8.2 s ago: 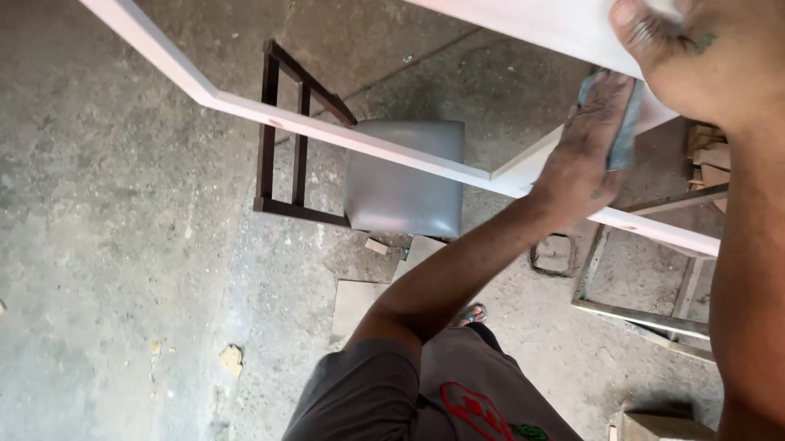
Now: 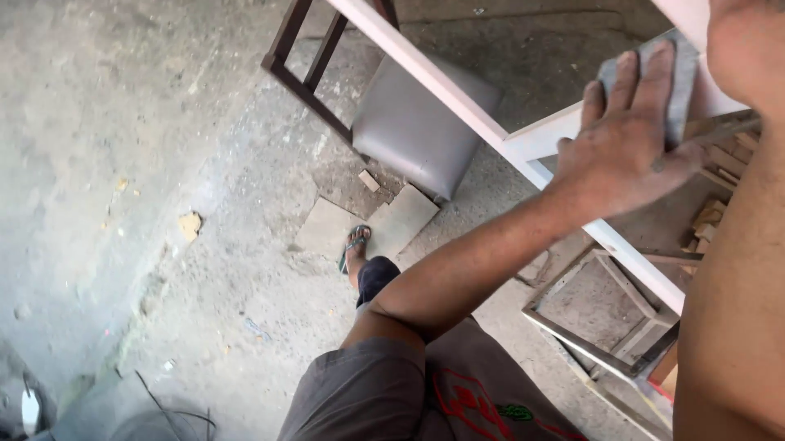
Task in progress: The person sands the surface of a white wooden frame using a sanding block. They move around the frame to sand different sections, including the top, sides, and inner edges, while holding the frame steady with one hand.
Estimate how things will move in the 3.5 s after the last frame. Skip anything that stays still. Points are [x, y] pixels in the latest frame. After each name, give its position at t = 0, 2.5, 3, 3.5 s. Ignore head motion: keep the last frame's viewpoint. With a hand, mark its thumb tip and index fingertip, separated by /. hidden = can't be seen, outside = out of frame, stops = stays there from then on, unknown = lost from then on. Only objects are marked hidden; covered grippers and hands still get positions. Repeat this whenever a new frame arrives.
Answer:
grey-blue sanding block: [656, 86] [515, 146] [523, 145] [502, 146]
left hand: [708, 139]/[655, 49] [502, 176]/[513, 134] [520, 191]/[517, 135] [490, 173]/[499, 142]

